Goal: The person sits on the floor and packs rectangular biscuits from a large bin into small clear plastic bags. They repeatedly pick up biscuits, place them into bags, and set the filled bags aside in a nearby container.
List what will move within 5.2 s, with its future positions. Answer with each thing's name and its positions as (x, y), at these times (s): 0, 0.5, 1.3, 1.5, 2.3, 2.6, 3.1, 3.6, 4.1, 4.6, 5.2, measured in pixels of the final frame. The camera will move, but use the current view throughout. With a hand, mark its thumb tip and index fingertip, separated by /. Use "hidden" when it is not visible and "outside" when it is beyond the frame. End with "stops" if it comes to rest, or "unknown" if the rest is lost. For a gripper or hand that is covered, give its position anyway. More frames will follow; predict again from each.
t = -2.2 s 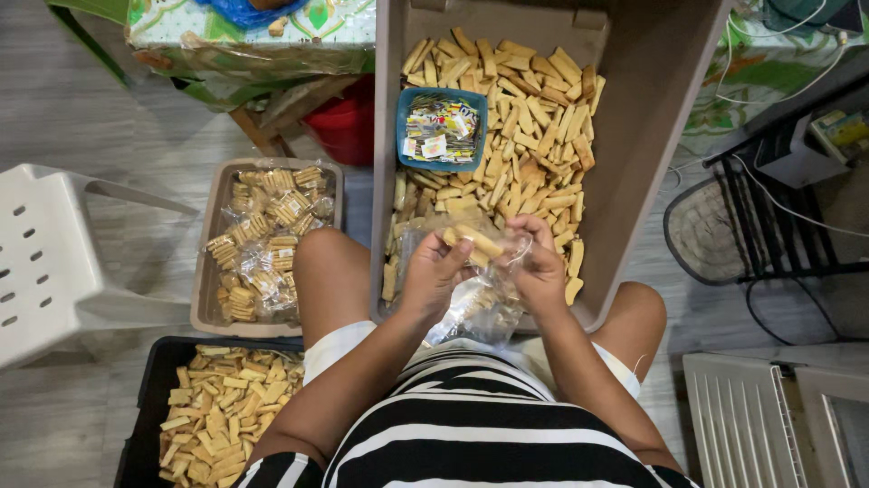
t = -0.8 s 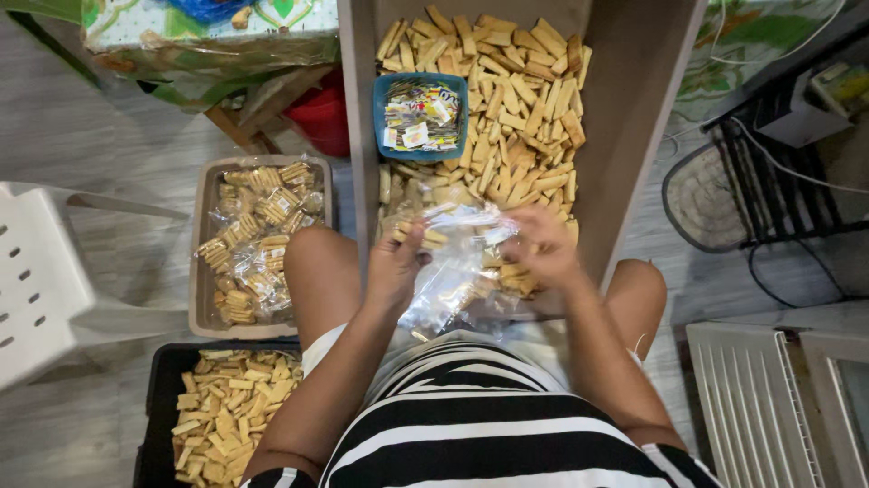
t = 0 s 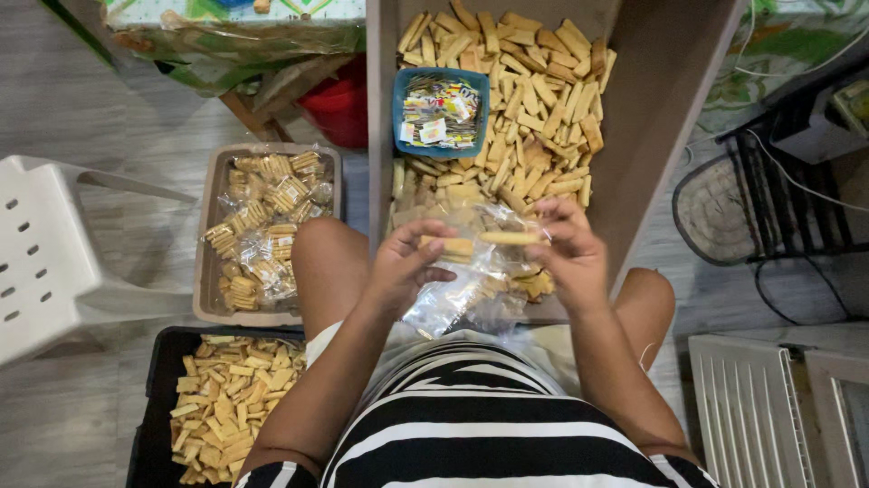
clear plastic bag of biscuits: (462, 244) (481, 245) (477, 236) (453, 230) (471, 239) (487, 251) (489, 255) (492, 257) (489, 259) (489, 256) (480, 246)
rectangular biscuit: (511, 239) (477, 243) (459, 235) (440, 227) (457, 234) hidden hidden hidden hidden hidden hidden
small bunch of biscuits: hidden hidden hidden (525, 252) (558, 244) (507, 247) (524, 252) (494, 246) (489, 244) (478, 244) (466, 229)
left hand: (436, 244)/(438, 229) (442, 247)/(444, 234) (443, 234)/(447, 225) (418, 223)/(422, 214) (432, 227)/(441, 217) (455, 238)/(465, 226) (461, 233)/(476, 215) (474, 249)/(480, 219) (470, 259)/(467, 208) (467, 249)/(474, 215) (463, 245)/(474, 206)
right hand: (531, 249)/(538, 234) (529, 242)/(529, 226) (539, 247)/(543, 238) (517, 265)/(533, 252) (569, 262)/(571, 236) (522, 272)/(533, 244) (522, 270)/(532, 241) (522, 267)/(523, 245) (507, 269)/(518, 244) (497, 279)/(499, 244) (504, 273)/(502, 253)

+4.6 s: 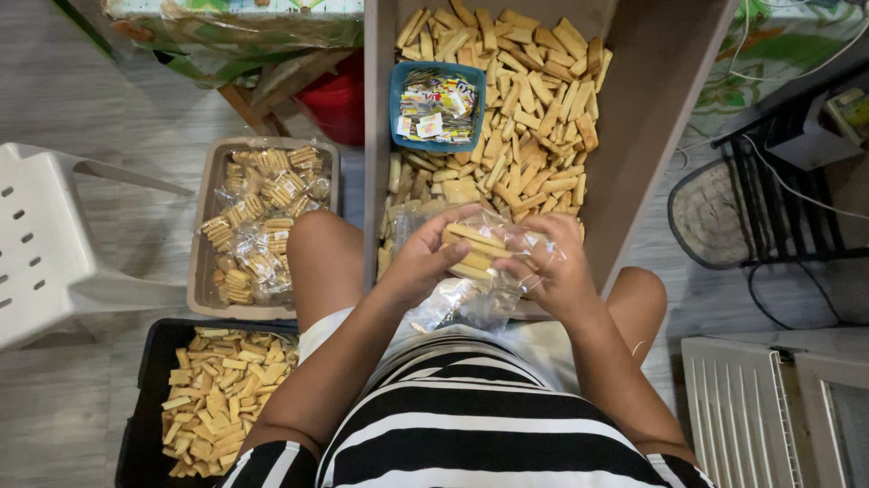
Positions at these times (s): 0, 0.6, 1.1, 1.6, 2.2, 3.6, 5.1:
small bunch of biscuits: (478, 237) (467, 222) (478, 222) (491, 215) (486, 228) (488, 232) (492, 216)
left hand: (467, 242)/(475, 209) (463, 238)/(475, 199) (470, 237)/(478, 199) (471, 229)/(481, 205) (475, 235)/(486, 210) (478, 236)/(491, 213) (482, 231)/(484, 206)
right hand: (496, 272)/(500, 238) (504, 267)/(502, 247) (511, 255)/(509, 245) (516, 253)/(516, 233) (515, 247)/(528, 232) (517, 257)/(522, 234) (505, 262)/(510, 247)

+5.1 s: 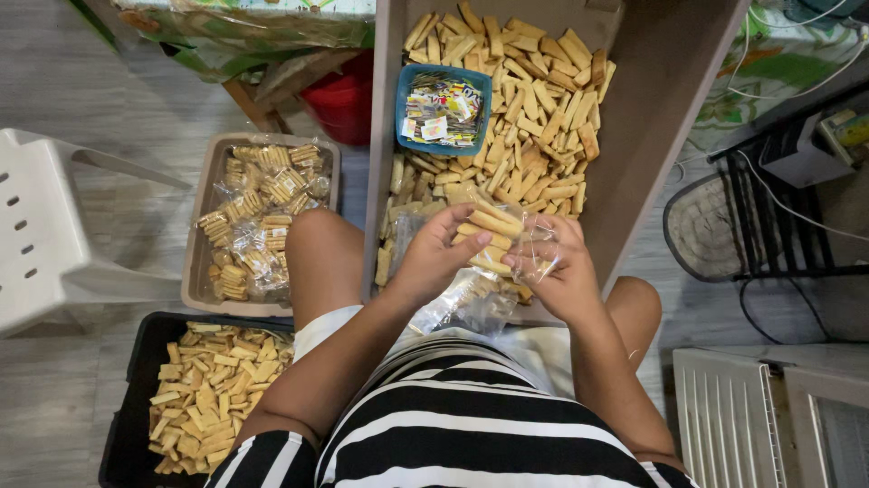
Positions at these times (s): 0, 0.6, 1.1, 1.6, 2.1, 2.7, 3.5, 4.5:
clear plastic bag of biscuits: (497, 240) (500, 239) (500, 255) (496, 250) (475, 226) (487, 238) (493, 240) (514, 258)
small bunch of biscuits: (496, 221) (495, 217) (497, 240) (485, 235) (455, 215) hidden hidden hidden
rectangular biscuit: hidden hidden hidden hidden hidden (545, 228) (544, 229) (514, 240)
left hand: (485, 236)/(487, 211) (481, 235)/(488, 209) (479, 241)/(496, 225) (477, 237)/(488, 225) (448, 217)/(454, 203) (462, 213)/(472, 196) (473, 225)/(482, 203) (516, 256)/(522, 238)
right hand: (507, 266)/(512, 252) (511, 268)/(519, 250) (522, 263)/(536, 239) (559, 254)/(557, 245) (533, 247)/(541, 237) (565, 254)/(579, 243) (551, 244)/(571, 237) (542, 256)/(550, 246)

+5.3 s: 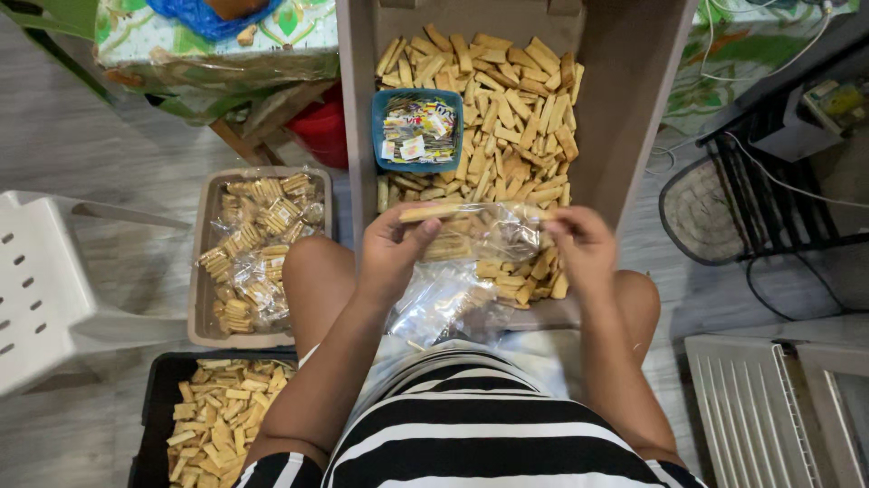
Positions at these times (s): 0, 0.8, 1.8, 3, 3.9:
clear plastic bag of biscuits: (468, 233) (482, 253) (439, 214) (441, 221) (470, 238)
rectangular biscuit: (429, 213) (458, 221) (411, 201) (414, 199) (459, 222)
rectangular biscuit: hidden hidden (546, 190) (559, 205) (505, 252)
left hand: (435, 224)/(437, 206) (466, 233)/(471, 218) (426, 223)/(393, 163) (428, 223)/(400, 167) (474, 251)/(468, 191)
right hand: (547, 228)/(554, 216) (519, 248)/(524, 235) (535, 212)/(531, 197) (567, 216)/(573, 202) (520, 263)/(525, 257)

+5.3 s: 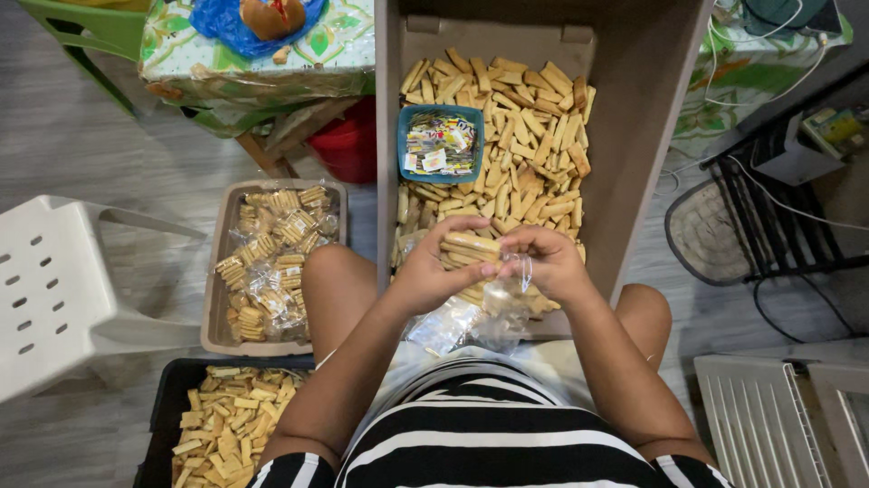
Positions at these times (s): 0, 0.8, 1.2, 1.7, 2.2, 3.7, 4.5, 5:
clear plastic bag of biscuits: (478, 260) (375, 256) (377, 257) (376, 249) (441, 238) (505, 298) (257, 280) (248, 272)
rectangular biscuit: (472, 241) (356, 235) (360, 236) (359, 225) hidden hidden hidden hidden
small paper label: hidden hidden (422, 156) (430, 140) (450, 238) hidden hidden hidden
left hand: (490, 272)/(485, 228) (365, 249)/(358, 233) (369, 252)/(362, 237) (360, 247)/(343, 219) (442, 238)/(443, 243) (492, 293)/(495, 247) (233, 261)/(213, 254) (356, 239)/(352, 221)
right hand: (508, 270)/(506, 246) (442, 170)/(435, 158) (418, 169)/(427, 167) (440, 141)/(438, 139) (482, 247)/(480, 231) (537, 270)/(553, 270) (469, 301)/(488, 283) (495, 272)/(498, 271)

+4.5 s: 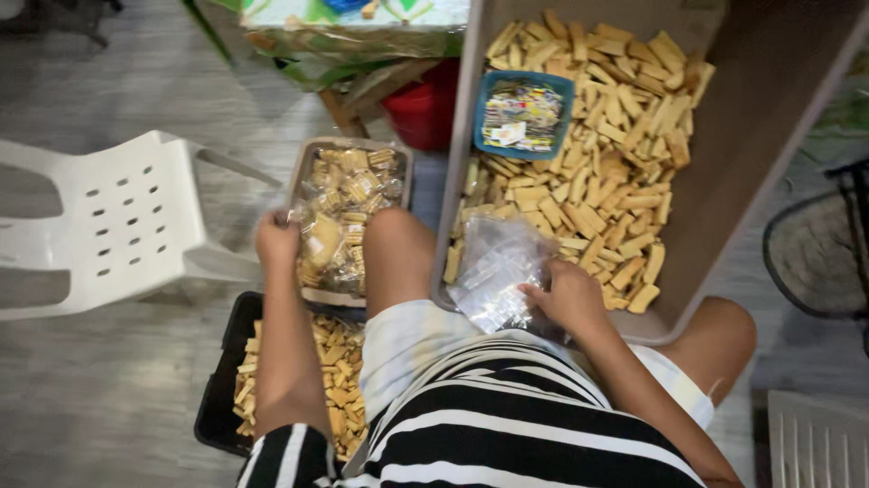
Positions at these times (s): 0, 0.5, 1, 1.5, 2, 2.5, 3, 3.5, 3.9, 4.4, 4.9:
empty clear plastic bag: hidden (539, 265) (622, 271) (553, 295) (530, 306) (543, 291) (532, 261) (467, 227) (436, 221) (458, 221) (451, 220)
left hand: (301, 220)/(284, 212) (420, 214)/(418, 196) (552, 277)/(552, 269) (562, 294)/(555, 284) (533, 304)/(530, 292) (544, 295)/(536, 278) (558, 298)/(556, 286) (473, 227)/(477, 225) (443, 232)/(445, 228) (466, 233)/(466, 227) (459, 232)/(460, 225)
right hand: (524, 291)/(546, 275) (556, 265)/(560, 264) (669, 277)/(656, 279) (565, 287)/(579, 280) (548, 301)/(547, 297) (553, 280)/(551, 268) (538, 280)/(542, 236) (623, 235)/(610, 209) (602, 226)/(611, 216) (580, 237)/(587, 224) (581, 236)/(591, 226)

